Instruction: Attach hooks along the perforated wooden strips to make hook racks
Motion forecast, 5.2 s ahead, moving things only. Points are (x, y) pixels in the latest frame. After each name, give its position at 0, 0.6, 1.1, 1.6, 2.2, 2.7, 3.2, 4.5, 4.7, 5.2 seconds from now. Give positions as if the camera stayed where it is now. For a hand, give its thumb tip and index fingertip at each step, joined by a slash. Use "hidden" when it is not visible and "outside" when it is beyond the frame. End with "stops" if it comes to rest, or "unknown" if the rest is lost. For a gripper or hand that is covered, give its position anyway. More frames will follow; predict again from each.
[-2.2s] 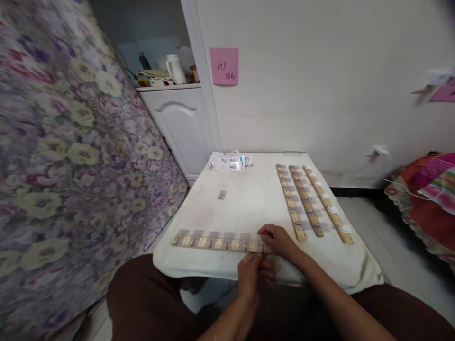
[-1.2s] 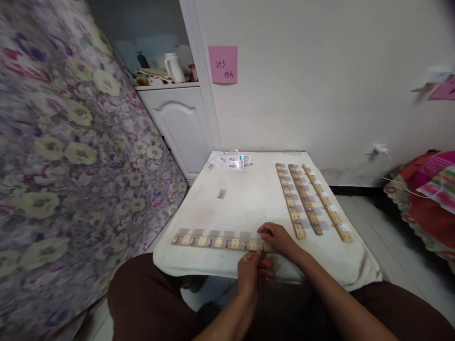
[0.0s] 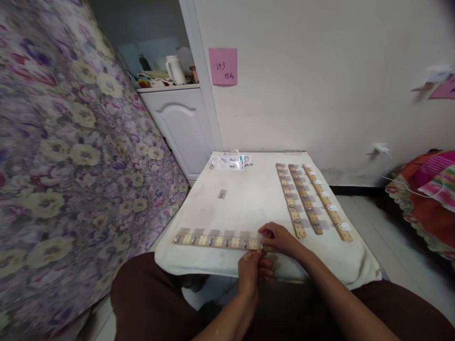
clear adhesive hook: (223, 194) (223, 194) (223, 194) (223, 194) (222, 193) (231, 192) (276, 222) (282, 243) stops
left hand: (262, 248)/(264, 254) (262, 248)/(264, 255) (262, 249)/(264, 255) (266, 255)/(269, 265) (218, 197)/(216, 196) (227, 193)/(227, 196) (272, 225)/(272, 228) (282, 249)/(283, 255) stops
right hand: (266, 242)/(260, 233) (264, 244)/(259, 233) (264, 240)/(259, 233) (287, 212)/(283, 208) (293, 212)/(289, 209) (285, 216)/(281, 215) (282, 221)/(279, 217) (281, 232)/(275, 232) (282, 233)/(275, 232) (284, 238)/(277, 231)

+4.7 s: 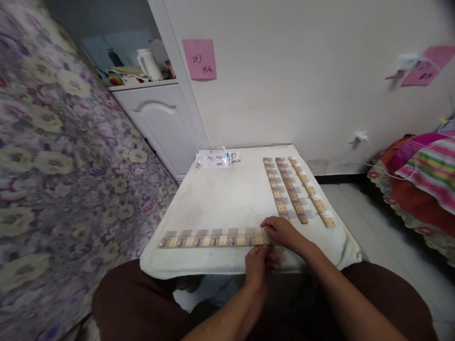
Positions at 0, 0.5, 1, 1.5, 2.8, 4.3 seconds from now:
left hand: (269, 243)/(271, 249) (270, 243)/(271, 251) (270, 244)/(271, 249) (268, 244)/(271, 249) (267, 241)/(270, 250) (276, 273)/(273, 277)
right hand: (268, 227)/(262, 227) (270, 232)/(264, 227) (272, 234)/(265, 227) (271, 234)/(266, 227) (271, 230)/(264, 226) (280, 243)/(276, 240)

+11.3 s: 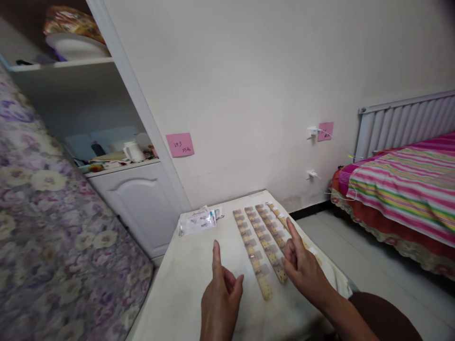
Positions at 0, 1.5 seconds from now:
left hand: (239, 274)/(214, 247) (245, 303)/(249, 300)
right hand: (288, 258)/(290, 224) (258, 286)/(263, 287)

